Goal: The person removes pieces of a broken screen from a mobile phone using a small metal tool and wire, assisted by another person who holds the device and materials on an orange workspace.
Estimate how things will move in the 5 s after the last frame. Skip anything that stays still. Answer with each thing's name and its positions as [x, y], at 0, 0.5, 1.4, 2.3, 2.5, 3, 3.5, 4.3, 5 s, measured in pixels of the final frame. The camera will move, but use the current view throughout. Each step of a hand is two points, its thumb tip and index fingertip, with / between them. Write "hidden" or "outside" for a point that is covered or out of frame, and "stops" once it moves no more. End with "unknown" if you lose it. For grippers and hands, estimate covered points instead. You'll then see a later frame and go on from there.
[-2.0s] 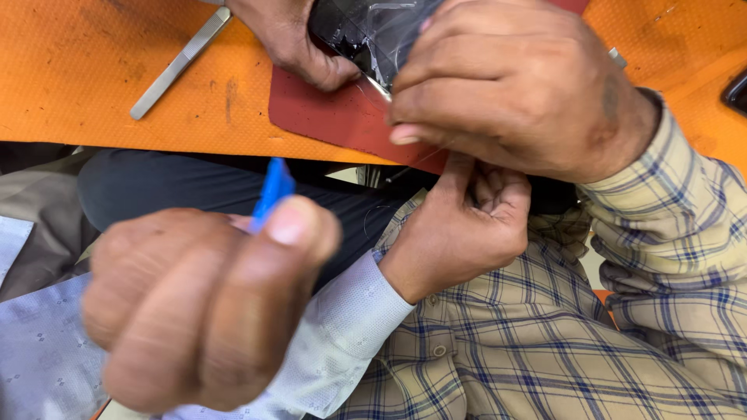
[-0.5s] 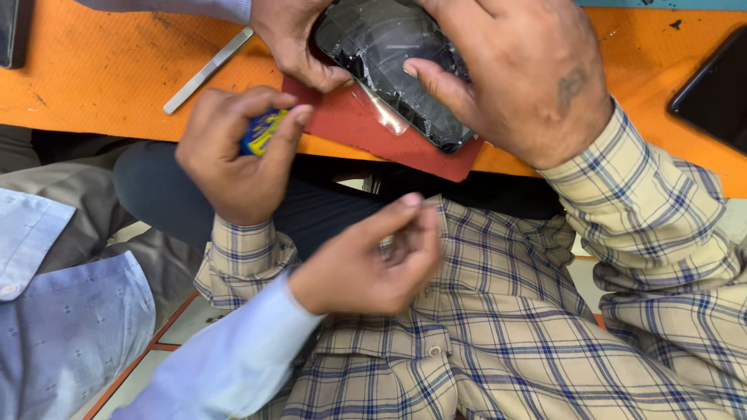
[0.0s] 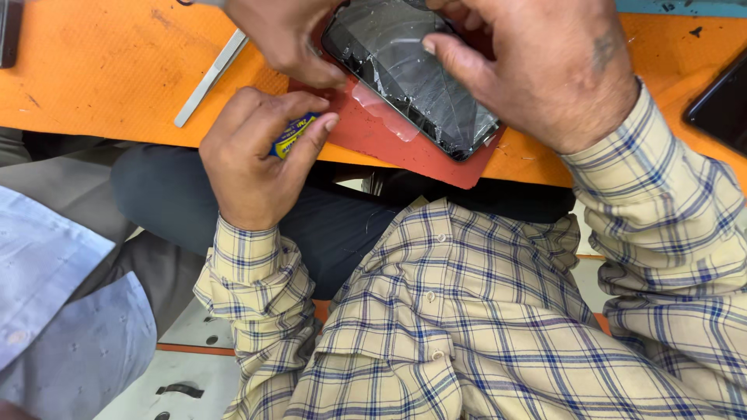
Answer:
black-edged broken screen glass shard: hidden hidden hidden hidden [500, 102] [555, 85] hidden hidden hidden
right hand: [438, 53]/[453, 18] [464, 14]/[473, 14] outside [513, 56]/[516, 33] [522, 49]/[523, 26] [582, 30]/[581, 7] [427, 13]/outside [514, 85]/[499, 71] [568, 93]/[562, 75]

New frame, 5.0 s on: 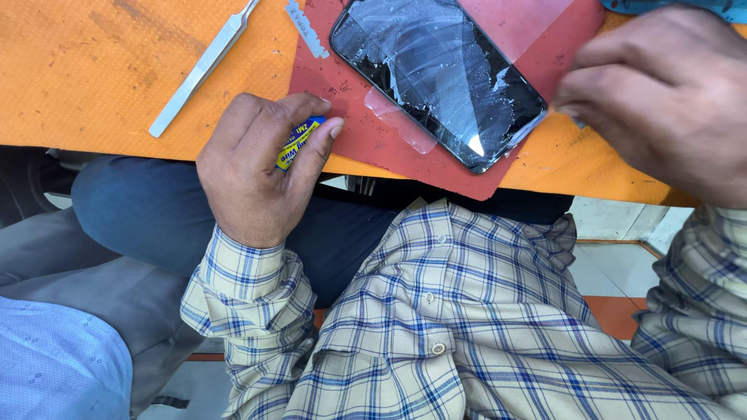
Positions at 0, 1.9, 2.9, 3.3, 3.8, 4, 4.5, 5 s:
blue and yellow cutting wire spool: [299, 142] hidden [303, 152] [299, 152] [305, 153] [305, 153] [303, 153] [296, 166]
left hand: [336, 123]/[314, 111] [344, 128]/[340, 89] [331, 131]/[325, 101] [331, 130]/[321, 105] [333, 131]/[326, 105] [335, 130]/[324, 102] [331, 132]/[323, 106] [324, 141]/[319, 121]
right hand: [574, 116]/[570, 99] [471, 37]/[460, 30] [506, 173]/[500, 159] [518, 184]/[505, 162] [518, 183]/[506, 160] [521, 159]/[516, 145] [537, 186]/[504, 163] [564, 148]/[552, 117]

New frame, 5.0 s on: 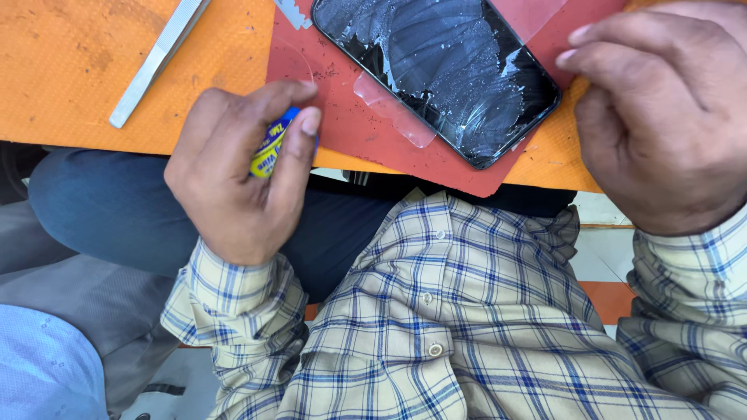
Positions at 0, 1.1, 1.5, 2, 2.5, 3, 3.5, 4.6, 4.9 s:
black phone with cracked screen: [434, 65] [434, 65] [434, 65] [434, 65] [434, 65] [434, 65] [451, 63] [466, 76] [467, 76]
blue and yellow cutting wire spool: [274, 145] [327, 81] [205, 95] [104, 19] [102, 30] [99, 42] [96, 54] stops
small metal razor blade: [293, 12] [293, 12] [293, 12] [293, 12] [293, 12] [267, 18] hidden hidden hidden
left hand: [306, 118]/[299, 95] [372, 61]/[343, 21] [254, 86]/[211, 55] [129, 90]/[43, 38] [231, 48]/outside [267, 50]/[226, 18] [289, 129]/[275, 118] [368, 172]/[348, 169] [369, 171]/[349, 168]
right hand: [567, 121]/[555, 86] [494, 170]/[503, 144] [519, 173]/[528, 165] [620, 141]/[607, 127] [559, 126]/[563, 86] [468, 204]/[416, 12] [458, 192]/outside [456, 193]/[477, 32] [454, 193]/[478, 44]

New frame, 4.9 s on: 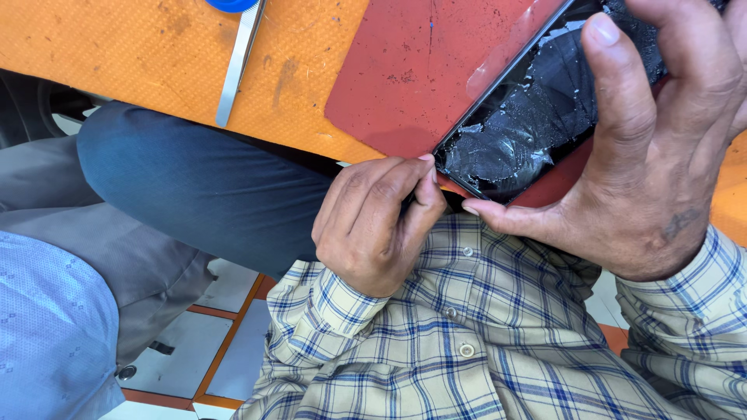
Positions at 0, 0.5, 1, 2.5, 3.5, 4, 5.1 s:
left hand: [432, 168]/[419, 162] [431, 163]/[423, 155] [428, 162]/[423, 153] [424, 174]/[408, 167] [427, 171]/[408, 179] [426, 170]/[410, 170] [391, 159]/[375, 148]
right hand: [502, 204]/[598, 65] [508, 203]/[593, 66] [504, 208]/[591, 62] [510, 204]/[603, 72] [492, 208]/[578, 67] [498, 201]/[579, 74] [503, 235]/[576, 89]

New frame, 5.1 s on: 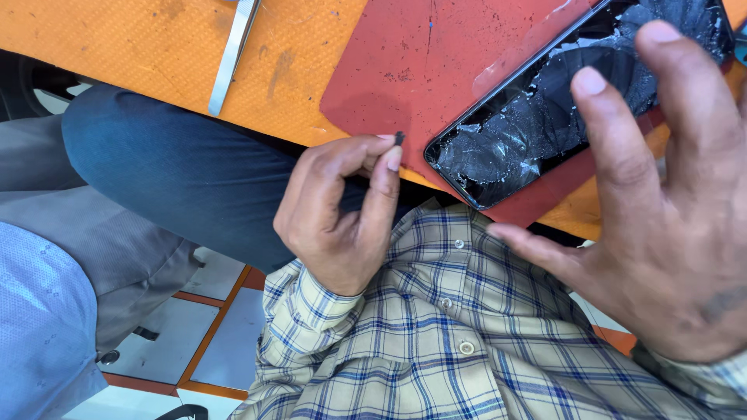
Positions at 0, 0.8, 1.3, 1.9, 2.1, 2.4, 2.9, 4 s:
black phone with cracked screen: [572, 99] [534, 118] [538, 130] [546, 136] [547, 136] [546, 135] [549, 138] [565, 140]
left hand: [395, 152]/[380, 139] [381, 154]/[368, 139] [402, 141]/[388, 125] [425, 117]/[411, 107] [426, 117]/[412, 105] [424, 118]/[414, 103] [436, 116]/[427, 103] [434, 110]/[425, 99]
right hand: [505, 233]/[590, 85] [502, 185]/[464, 86] [479, 185]/[481, 77] [468, 183]/[489, 80] [462, 190]/[491, 80] [460, 188]/[491, 80] [463, 191]/[491, 81] [464, 203]/[492, 87]

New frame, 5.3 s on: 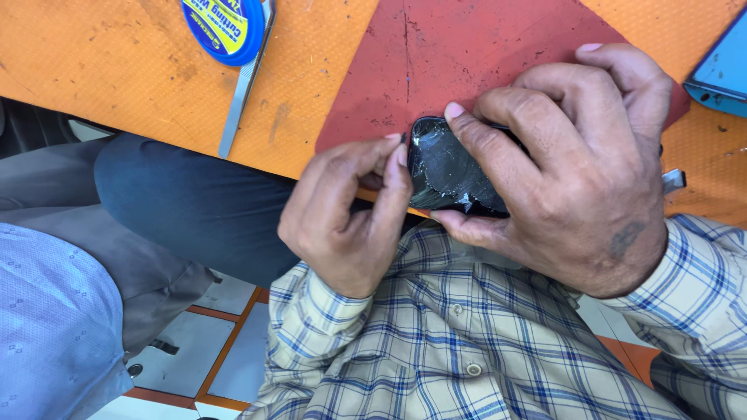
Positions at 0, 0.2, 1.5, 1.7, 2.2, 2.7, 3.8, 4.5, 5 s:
black phone with cracked screen: [528, 168] [525, 166] [523, 167] [523, 167] [522, 168] [522, 168] [520, 171] [520, 173] [514, 132]
small metal razor blade: [404, 139] hidden hidden hidden hidden hidden hidden [354, 145] [336, 154]
left hand: [400, 149]/[387, 138] [402, 156]/[387, 150] [408, 161]/[393, 157] [408, 164]/[391, 161] [407, 159]/[391, 162] [407, 158]/[394, 160] [403, 166]/[386, 157] [344, 156]/[329, 142] [329, 161]/[320, 158]
right hand: [448, 219]/[464, 117] [448, 215]/[463, 118] [442, 213]/[463, 117] [443, 210]/[462, 115] [442, 215]/[464, 118] [441, 217]/[463, 118] [439, 219]/[464, 122] [458, 222]/[462, 113] [469, 198]/[420, 146]

